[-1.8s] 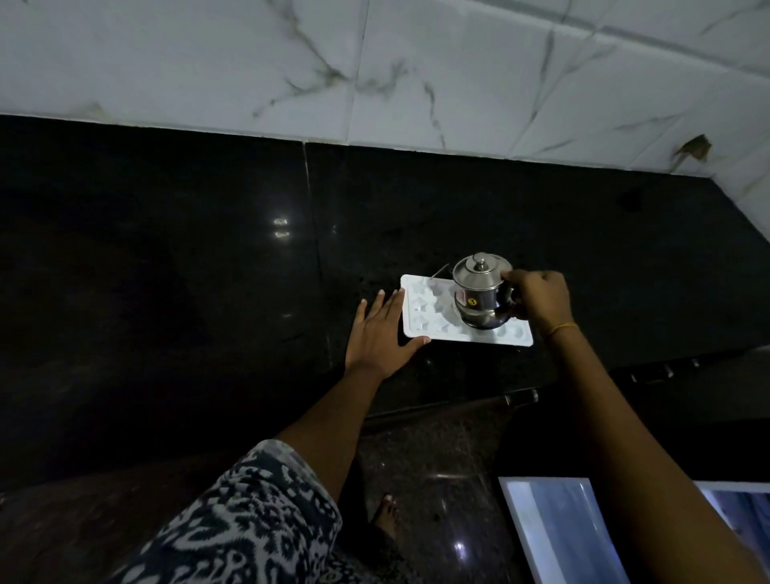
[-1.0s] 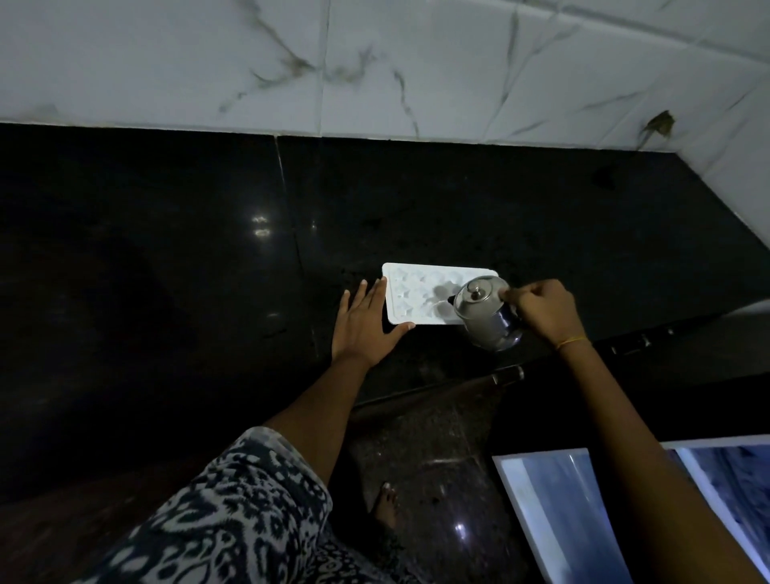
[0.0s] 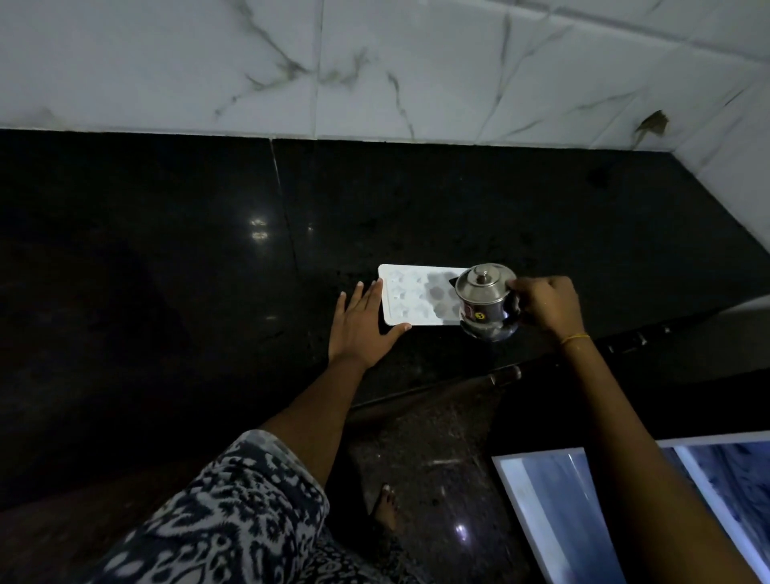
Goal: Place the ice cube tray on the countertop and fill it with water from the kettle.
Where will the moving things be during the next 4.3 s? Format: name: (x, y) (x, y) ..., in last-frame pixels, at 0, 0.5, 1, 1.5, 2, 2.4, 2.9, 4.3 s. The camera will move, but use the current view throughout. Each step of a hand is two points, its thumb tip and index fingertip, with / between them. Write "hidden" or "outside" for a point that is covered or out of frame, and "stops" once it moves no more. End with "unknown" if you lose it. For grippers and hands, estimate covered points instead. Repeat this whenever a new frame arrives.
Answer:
steel kettle: (486, 301) (475, 296) (484, 288) (480, 285) (472, 280) (478, 274) (472, 280) (509, 316)
right hand: (511, 281)/(515, 302) (492, 273)/(500, 293) (504, 263)/(510, 282) (503, 265)/(506, 279) (487, 252)/(490, 274) (494, 246)/(501, 265) (493, 256)/(494, 272) (526, 290)/(531, 315)

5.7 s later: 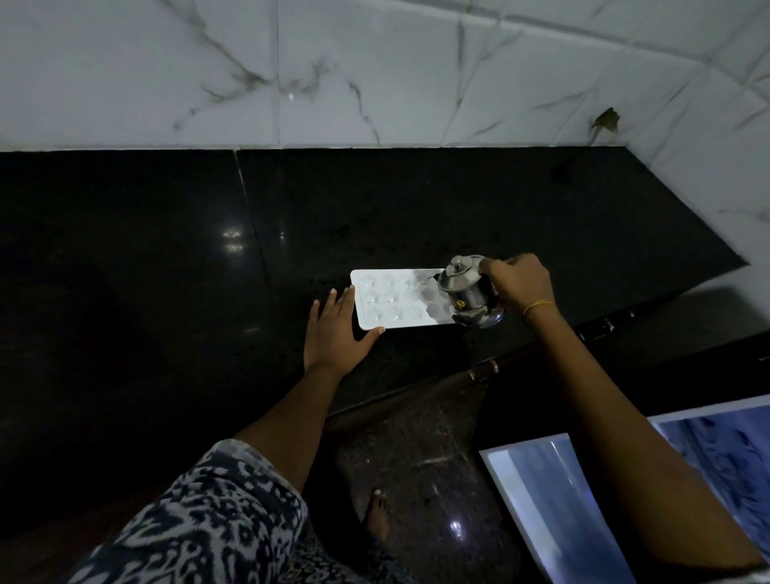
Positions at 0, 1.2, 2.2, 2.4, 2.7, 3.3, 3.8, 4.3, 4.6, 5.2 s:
steel kettle: (470, 291) (457, 280) (463, 276) (469, 278) (473, 283) (484, 277) (482, 280) (484, 296) (490, 292) (484, 299)
right hand: (482, 261)/(490, 286) (469, 253)/(476, 275) (481, 255)/(484, 267) (486, 252)/(489, 270) (483, 258)/(490, 278) (497, 249)/(502, 268) (500, 261)/(502, 274) (496, 272)/(503, 294) (503, 267)/(510, 290) (499, 273)/(503, 295)

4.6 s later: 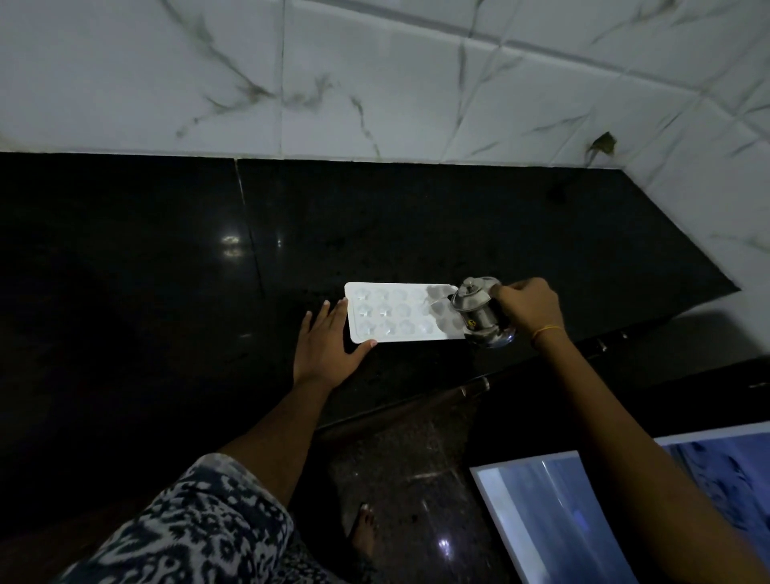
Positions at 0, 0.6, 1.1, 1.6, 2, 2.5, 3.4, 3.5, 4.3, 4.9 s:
steel kettle: (481, 311) (476, 317) (480, 328) (487, 329) (491, 325) (486, 329) (486, 298) (489, 298) (492, 295) (497, 308)
right hand: (495, 286)/(501, 309) (491, 291)/(494, 314) (497, 305)/(503, 326) (499, 306)/(506, 330) (504, 299)/(508, 326) (508, 318)/(507, 329) (499, 272)/(502, 289) (502, 271)/(505, 288) (510, 278)/(511, 287) (503, 285)/(511, 303)

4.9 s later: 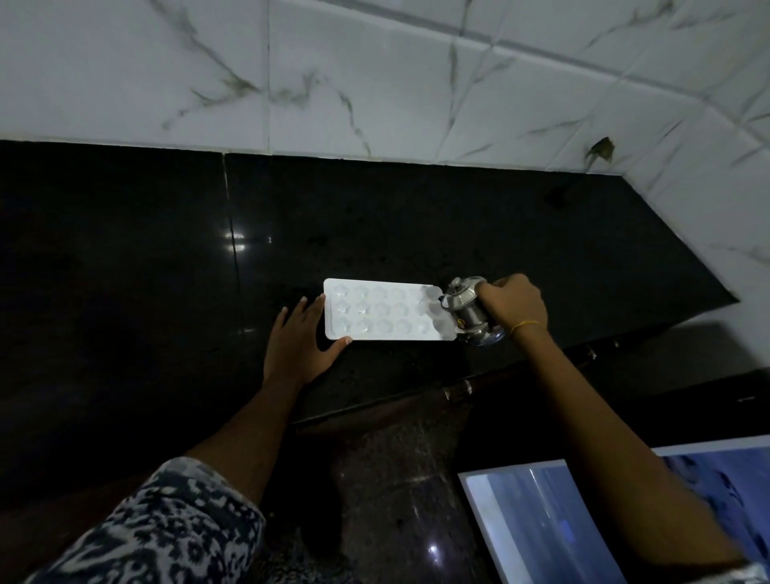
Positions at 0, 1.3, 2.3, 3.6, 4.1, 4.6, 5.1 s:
steel kettle: (472, 309) (482, 315) (496, 320) (495, 293) (500, 290) (498, 300) (499, 307)
right hand: (479, 286)/(485, 305) (498, 292)/(502, 310) (504, 292)/(511, 314) (503, 266)/(506, 284) (508, 261)/(512, 281) (515, 278)/(520, 290) (506, 285)/(509, 304)

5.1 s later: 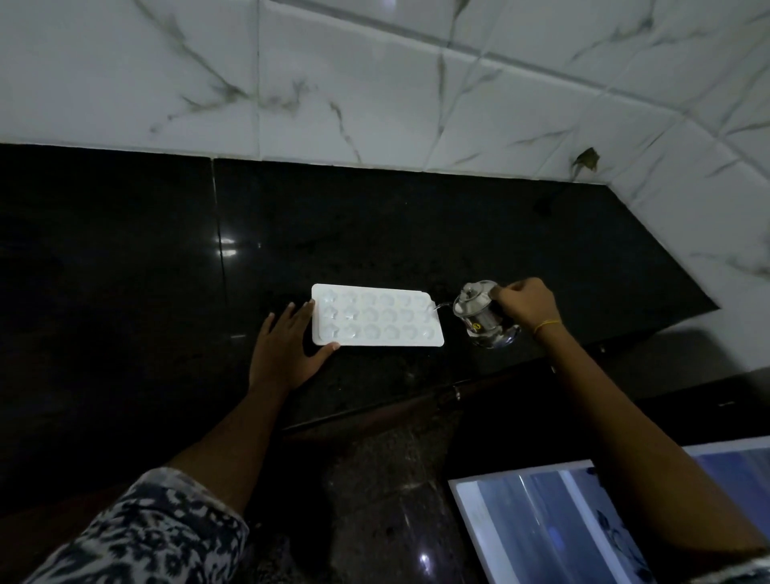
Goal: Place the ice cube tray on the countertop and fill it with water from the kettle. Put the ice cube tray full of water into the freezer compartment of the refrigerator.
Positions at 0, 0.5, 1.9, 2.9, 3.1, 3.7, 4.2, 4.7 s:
steel kettle: (485, 313) (493, 308) (481, 326) (484, 328) (478, 323) (464, 296) (461, 285) (461, 286)
left hand: (335, 344)/(309, 303) (335, 343)/(309, 302) (334, 341)/(308, 300) (334, 341)/(308, 299) (334, 342)/(308, 300) (335, 342)/(314, 304) (335, 342)/(313, 304) (326, 315)/(317, 310)
right hand: (492, 291)/(495, 310) (502, 282)/(507, 301) (491, 307)/(495, 328) (503, 309)/(504, 321) (504, 313)/(500, 318) (480, 310)/(475, 310) (470, 302)/(470, 312) (433, 336)/(430, 332)

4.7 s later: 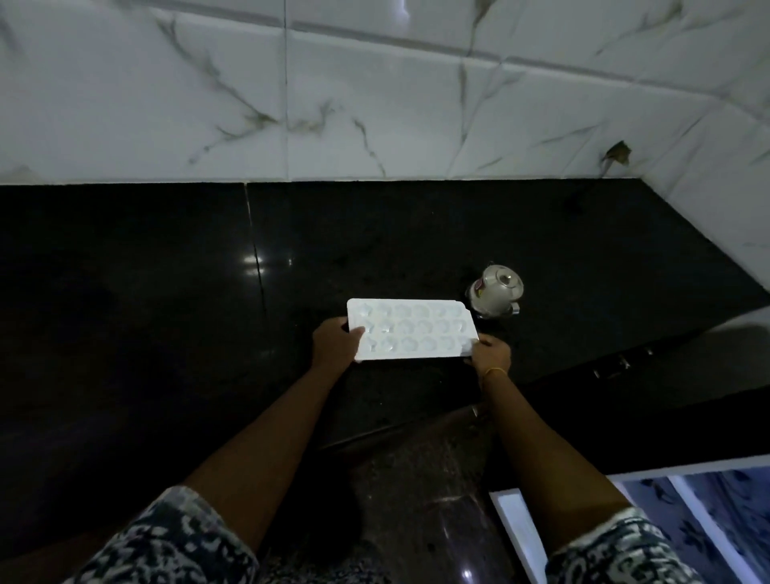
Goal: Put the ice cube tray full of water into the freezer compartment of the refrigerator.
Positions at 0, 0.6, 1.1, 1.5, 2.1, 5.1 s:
white ice cube tray: (411, 329) (447, 350) (616, 460) outside outside outside
left hand: (363, 329)/(353, 324) (392, 340)/(389, 329) (556, 426)/(545, 415) (738, 516)/(726, 501) outside outside
right hand: (470, 345)/(466, 341) (509, 384)/(507, 378) (690, 535)/(694, 535) outside outside outside

